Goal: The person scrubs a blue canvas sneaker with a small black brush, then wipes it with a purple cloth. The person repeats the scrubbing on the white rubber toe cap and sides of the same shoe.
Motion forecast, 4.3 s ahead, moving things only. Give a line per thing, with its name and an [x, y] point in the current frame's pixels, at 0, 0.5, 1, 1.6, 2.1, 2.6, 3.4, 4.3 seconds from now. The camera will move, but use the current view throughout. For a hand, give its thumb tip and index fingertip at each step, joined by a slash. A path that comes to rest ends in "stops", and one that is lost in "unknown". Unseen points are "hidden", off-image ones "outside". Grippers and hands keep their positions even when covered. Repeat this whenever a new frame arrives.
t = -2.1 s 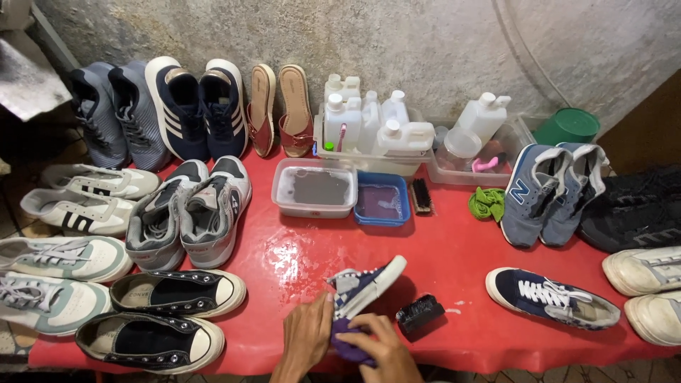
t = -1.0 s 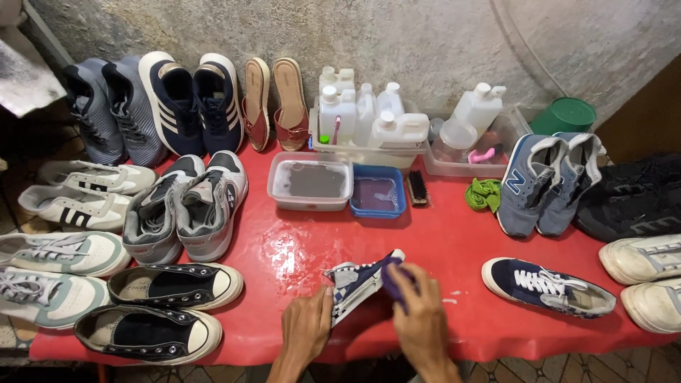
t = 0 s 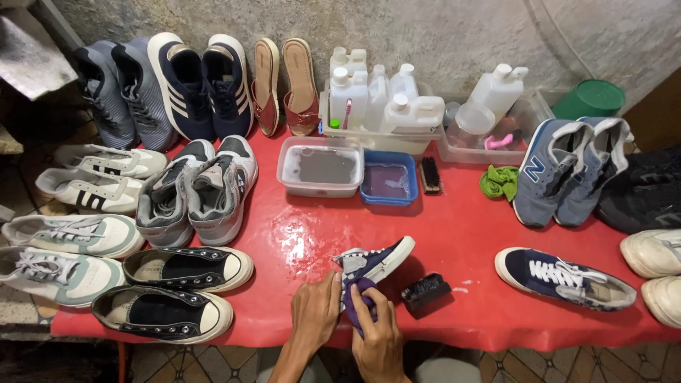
navy checkered canvas sneaker: [368, 268] [367, 282] [370, 280] [363, 275] [366, 275] [370, 275] [361, 272] [328, 307]
purple cloth: [359, 298] [378, 317] [329, 375] [376, 294] [380, 331] [366, 302] [495, 227] [496, 226]
left hand: [336, 278]/[339, 286] [344, 282]/[342, 296] [344, 279]/[339, 295] [341, 279]/[339, 289] [341, 279]/[340, 288] [341, 281]/[341, 288] [340, 286]/[333, 286] [362, 338]/[321, 311]
right hand: [361, 310]/[353, 287] [383, 315]/[382, 292] [331, 375]/[319, 355] [375, 316]/[368, 280] [383, 322]/[376, 299] [365, 332]/[355, 290] [519, 226]/[574, 237] [371, 336]/[376, 309]

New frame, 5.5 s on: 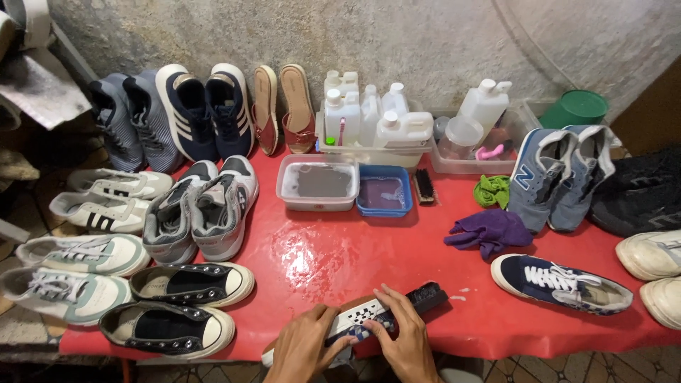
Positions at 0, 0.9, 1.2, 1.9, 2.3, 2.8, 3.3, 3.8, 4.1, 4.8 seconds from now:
black scrubbing brush: [428, 299] [415, 291] [382, 288] [373, 292] [385, 284] [366, 298] [362, 301] [375, 293] [378, 295] [389, 286]
left hand: [357, 337]/[338, 316] [358, 328]/[339, 310] [357, 324]/[338, 301] [357, 319]/[327, 316] [356, 319]/[326, 314] [357, 321]/[326, 314] [356, 323]/[334, 307] [357, 320]/[327, 316] stops
right hand: [367, 321]/[374, 292] [412, 300]/[433, 272] [401, 302]/[384, 272] [364, 305]/[366, 277] [373, 293]/[379, 271] [350, 313]/[354, 286] [346, 316]/[345, 293] [359, 304]/[363, 282] [369, 308]/[377, 286] [385, 291]/[391, 276]

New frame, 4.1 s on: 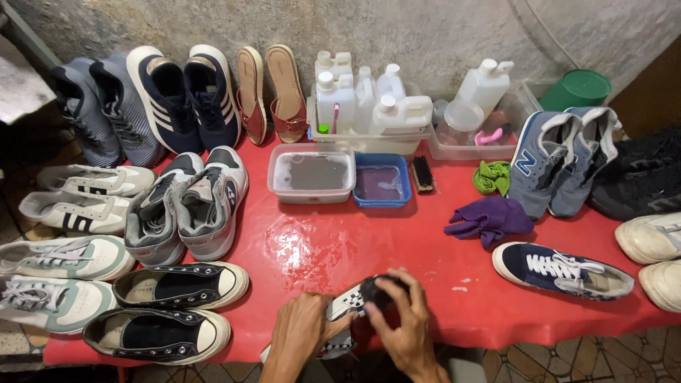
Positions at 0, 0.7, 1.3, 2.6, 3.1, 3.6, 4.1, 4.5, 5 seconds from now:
black scrubbing brush: [380, 292] [390, 281] [384, 289] [387, 282] [379, 285] [371, 288] stops
left hand: [357, 315]/[328, 315] [357, 313]/[327, 315] [357, 313]/[328, 316] [356, 315]/[330, 314] [356, 314]/[322, 312] [352, 314]/[322, 301] stops
right hand: [370, 304]/[378, 282] [386, 286]/[391, 270] [372, 301]/[377, 281] [372, 287]/[374, 259] [360, 293]/[361, 264] [352, 298]/[350, 270] [352, 304]/[349, 276] [349, 299]/[346, 277] [349, 298]/[346, 267]

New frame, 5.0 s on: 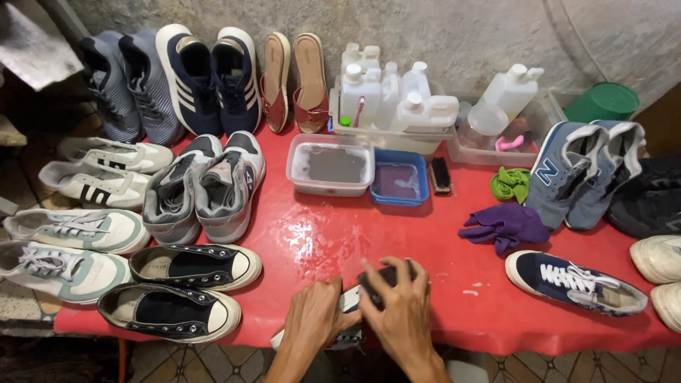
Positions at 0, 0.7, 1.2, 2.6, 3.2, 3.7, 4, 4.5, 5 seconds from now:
black scrubbing brush: [383, 282] [379, 288] [371, 289] [390, 283] [403, 277] [401, 280] [403, 276] [397, 277] [388, 280]
right hand: [364, 292]/[363, 261] [359, 299]/[357, 276] [352, 303]/[351, 282] [374, 289]/[373, 265] [398, 281]/[400, 265] [397, 285]/[396, 268] [404, 278]/[402, 266] [392, 279]/[391, 264] [373, 288]/[375, 270]

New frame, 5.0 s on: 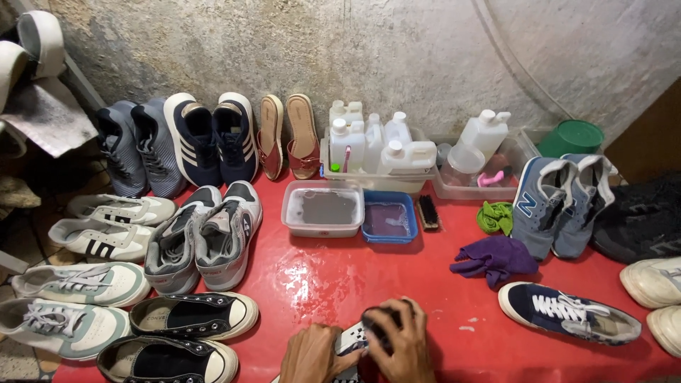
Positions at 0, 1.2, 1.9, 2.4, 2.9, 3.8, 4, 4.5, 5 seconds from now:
navy checkered canvas sneaker: [346, 347] [346, 349] [347, 347] [346, 349] [341, 354] [346, 348] [344, 349] [342, 354] [344, 364]
black scrubbing brush: [382, 323] [395, 320] [389, 328] [385, 331] [377, 334] [400, 328] [387, 331] [377, 335] [376, 347]
left hand: [364, 353]/[334, 346] [367, 349]/[335, 348] [367, 352]/[334, 346] [364, 355]/[333, 338] [354, 355]/[337, 335] [356, 353]/[331, 343] [356, 353]/[333, 342] [360, 363]/[333, 349] [367, 374]/[333, 352]
right hand: [367, 332]/[368, 313] [388, 322]/[390, 307] [377, 340]/[379, 322] [368, 346]/[369, 326] [358, 351]/[355, 331] [381, 335]/[382, 316] [367, 347]/[366, 330] [357, 358]/[353, 339] [355, 365]/[354, 346]

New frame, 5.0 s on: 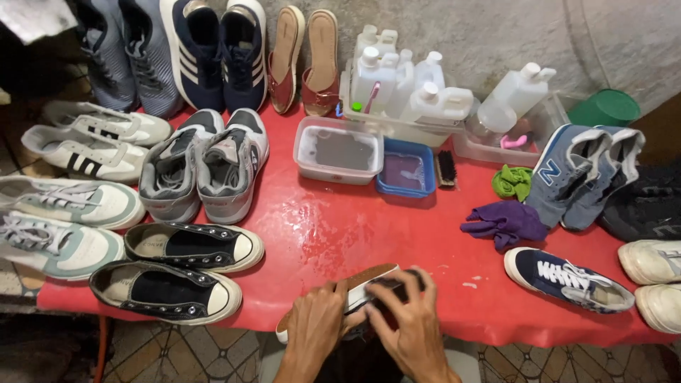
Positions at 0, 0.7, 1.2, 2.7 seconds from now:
black scrubbing brush: [392, 292] [398, 280] [403, 280] [397, 286]
right hand: [369, 307]/[368, 289] [375, 286]/[378, 270] [385, 290]/[383, 273] [376, 307]/[372, 289]

